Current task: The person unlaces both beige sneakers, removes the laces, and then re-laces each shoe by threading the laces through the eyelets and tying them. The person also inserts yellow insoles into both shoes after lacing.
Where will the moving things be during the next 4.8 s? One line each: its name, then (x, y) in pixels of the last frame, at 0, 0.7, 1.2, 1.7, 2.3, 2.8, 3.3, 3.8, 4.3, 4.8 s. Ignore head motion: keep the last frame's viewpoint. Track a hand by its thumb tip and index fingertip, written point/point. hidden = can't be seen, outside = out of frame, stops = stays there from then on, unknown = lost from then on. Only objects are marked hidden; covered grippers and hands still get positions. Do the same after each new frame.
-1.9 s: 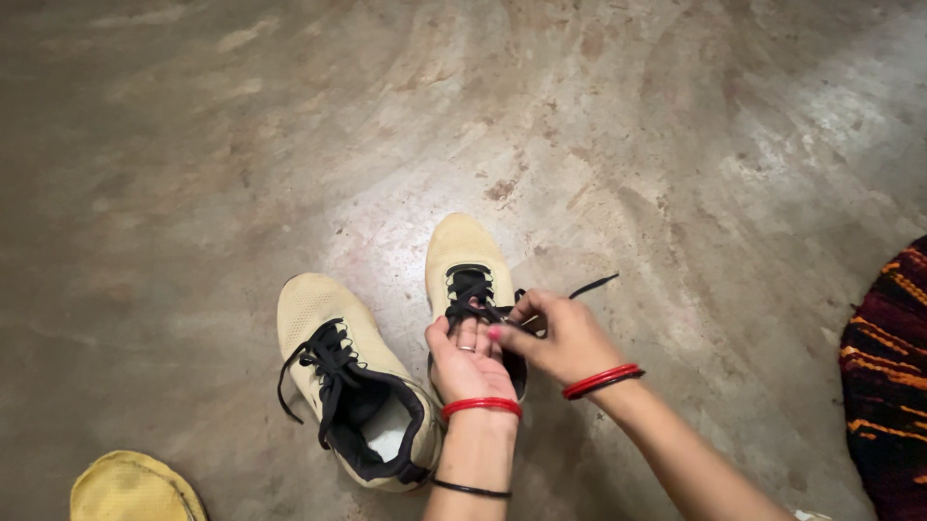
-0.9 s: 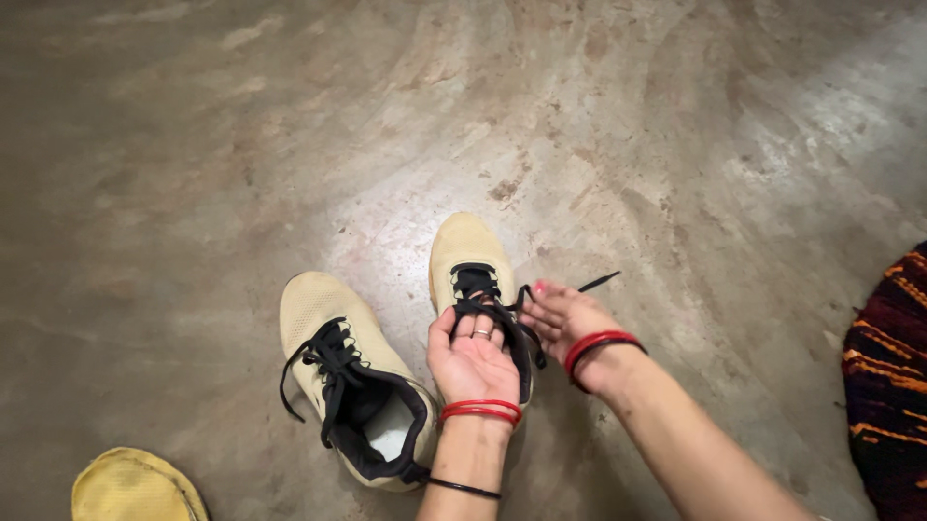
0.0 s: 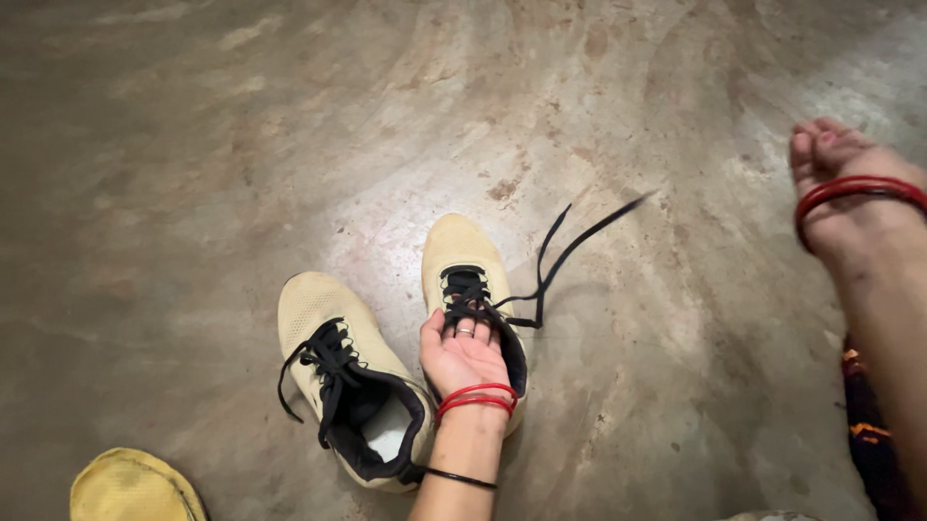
beige sneaker: (468, 300) (479, 297) (476, 311) (474, 326) (477, 325) (480, 326) (476, 327) (477, 328) stops
black shoelace: (504, 300) (524, 294) (520, 294) (482, 285) (481, 281) (484, 281) (478, 280) (480, 283) (477, 285) (473, 301)
left hand: (437, 312)/(456, 296) (458, 310)/(477, 298) (482, 317)/(492, 307) (437, 338)/(433, 318) (440, 337)/(438, 324) (453, 335)/(448, 313) (439, 329)/(440, 318) (443, 325)/(442, 327) (430, 326)/(436, 334) (396, 313)/(397, 287)
right hand: (818, 137)/(816, 122) (622, 227)/(615, 220) (623, 194)/(619, 183) (475, 326)/(466, 313) (465, 328)/(466, 318) (469, 326)/(474, 316) (468, 321)/(465, 304) (472, 337)/(465, 321) (482, 343)/(459, 327) (493, 334)/(483, 318)

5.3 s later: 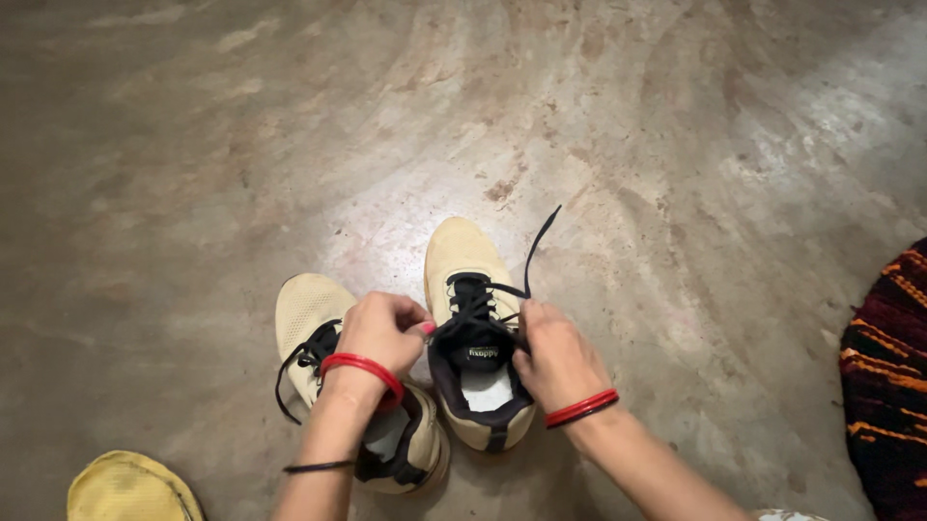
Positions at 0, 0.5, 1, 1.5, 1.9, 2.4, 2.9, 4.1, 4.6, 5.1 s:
black shoelace: (475, 308) (458, 320) (469, 309) (479, 297) (476, 302) stops
left hand: (427, 327)/(427, 322) (309, 305)/(308, 297) (427, 344)/(429, 328) (447, 340)/(451, 335) (420, 324)/(424, 319) (465, 351)/(448, 340) (489, 345)/(469, 334) (484, 353)/(481, 313) (475, 341)/(479, 310) (469, 333)/(494, 323)
right hand: (520, 349)/(526, 317) (531, 353)/(538, 328) (512, 347)/(534, 341) (482, 353)/(457, 331) (496, 351)/(477, 334) (527, 356)/(540, 338) (510, 347)/(528, 335) (508, 356)/(505, 328) (528, 352)/(512, 330) (517, 357)/(515, 320)

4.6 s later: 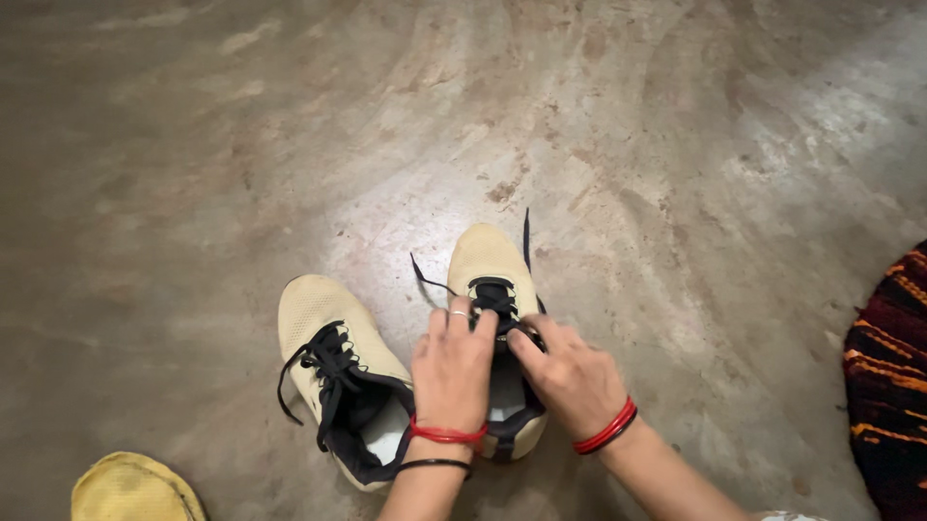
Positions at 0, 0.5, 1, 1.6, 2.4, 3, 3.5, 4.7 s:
beige sneaker: (495, 336) (491, 332) (481, 335) (472, 333) (473, 333) (465, 355) (481, 368) (481, 368)
black shoelace: (494, 304) (494, 304) (494, 304) (494, 304) (477, 314) (454, 362) (471, 360) (443, 334)
left hand: (479, 346)/(483, 315) (473, 337)/(497, 327) (438, 334)/(458, 312) (449, 317)/(465, 320) (467, 331)/(473, 323) (504, 370)/(509, 374) (463, 328)/(448, 340) (472, 308)/(473, 290)
right hand: (532, 357)/(516, 335) (521, 362)/(520, 325) (538, 366)/(543, 360) (515, 352)/(522, 344) (513, 363)/(519, 340) (540, 331)/(528, 312) (541, 322)/(546, 298) (490, 326)/(485, 316)

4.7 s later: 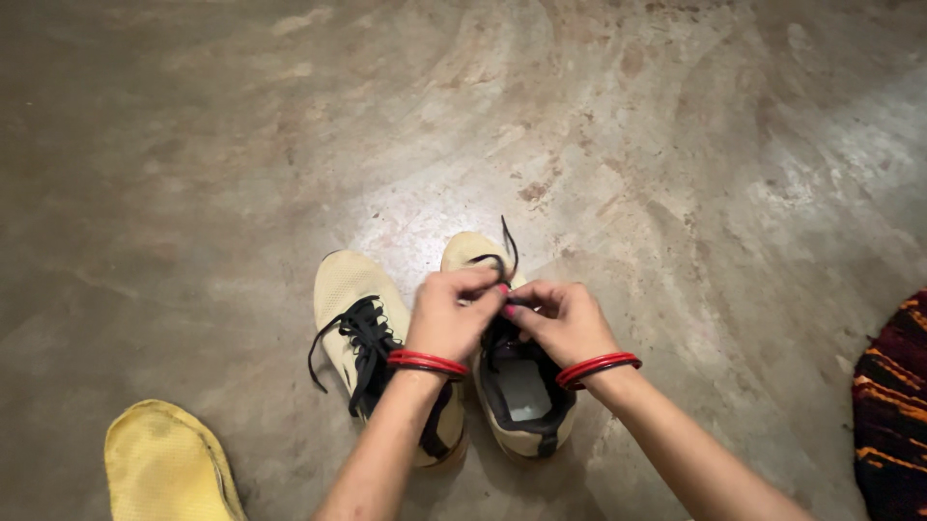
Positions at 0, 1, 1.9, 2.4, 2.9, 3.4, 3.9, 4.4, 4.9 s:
black shoelace: (505, 294) (496, 309) (499, 314) (506, 308) (503, 313) (497, 313) (497, 316) (517, 315) (501, 314)
left hand: (501, 289)/(501, 272) (452, 306)/(460, 298) (474, 327)/(482, 309) (502, 318)/(505, 295) (494, 319)/(499, 307) (460, 304)/(446, 298) (452, 343)/(470, 317) (503, 326)/(505, 305) (494, 307)/(497, 306)
right hand: (514, 309)/(509, 299) (559, 310)/(552, 306) (536, 318)/(521, 311) (521, 307)/(521, 301) (517, 322)/(514, 307) (529, 326)/(519, 313) (551, 330)/(533, 306) (528, 303)/(520, 288) (509, 326)/(511, 304)

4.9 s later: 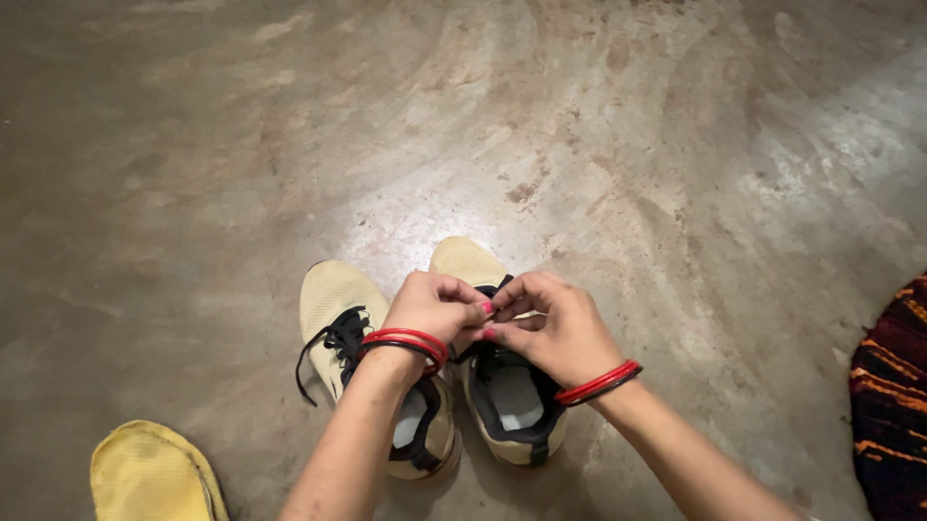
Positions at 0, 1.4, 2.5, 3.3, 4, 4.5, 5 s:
left hand: (484, 309)/(487, 308) (476, 314)/(482, 300) (445, 300)/(453, 288) (488, 339)/(473, 306) (499, 356)/(491, 344) stops
right hand: (498, 329)/(500, 306) (501, 322)/(502, 292) (506, 331)/(507, 325) (518, 352)/(507, 327) (525, 346)/(515, 326) (527, 345)/(522, 329) (525, 346)/(521, 331)

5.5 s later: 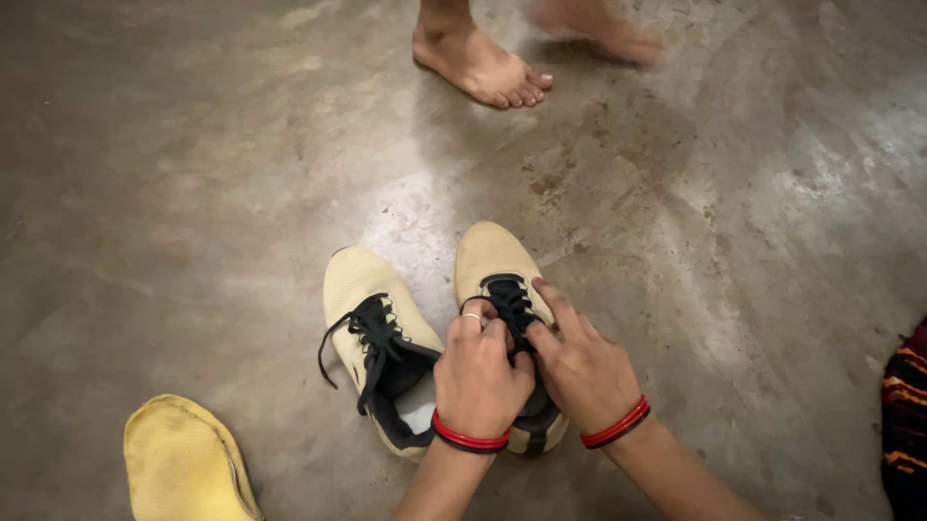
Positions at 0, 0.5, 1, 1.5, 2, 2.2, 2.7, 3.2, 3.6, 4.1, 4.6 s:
beige sneaker: (513, 336) (512, 338) (514, 339) (514, 336) (517, 332) (520, 316) (519, 323) (522, 321) (522, 320) (525, 292) (516, 322)
yellow insole: (187, 467) (187, 467) (187, 467) (187, 467) (187, 467) (187, 467) (187, 467) (189, 459) (228, 454) (298, 444) (298, 444)
yellow insole: hidden hidden hidden hidden hidden hidden hidden hidden (303, 441) (470, 404) (646, 422)
left hand: (516, 351)/(506, 343) (516, 354)/(506, 348) (522, 357)/(506, 351) (520, 363)/(508, 356) (518, 347)/(506, 331) (476, 326)/(471, 304) (291, 420)/(277, 392) (219, 480)/(133, 469) (256, 433)/(243, 424) (413, 347)/(392, 312) (498, 353)/(512, 348)
right hand: (546, 348)/(536, 330) (542, 350)/(538, 335) (545, 348)/(544, 338) (552, 349)/(545, 335) (548, 338)/(542, 327) (549, 338)/(547, 324) (544, 382)/(527, 365) (548, 381)/(531, 370) (544, 383)/(528, 372) (506, 349)/(506, 314) (614, 336)/(601, 343)

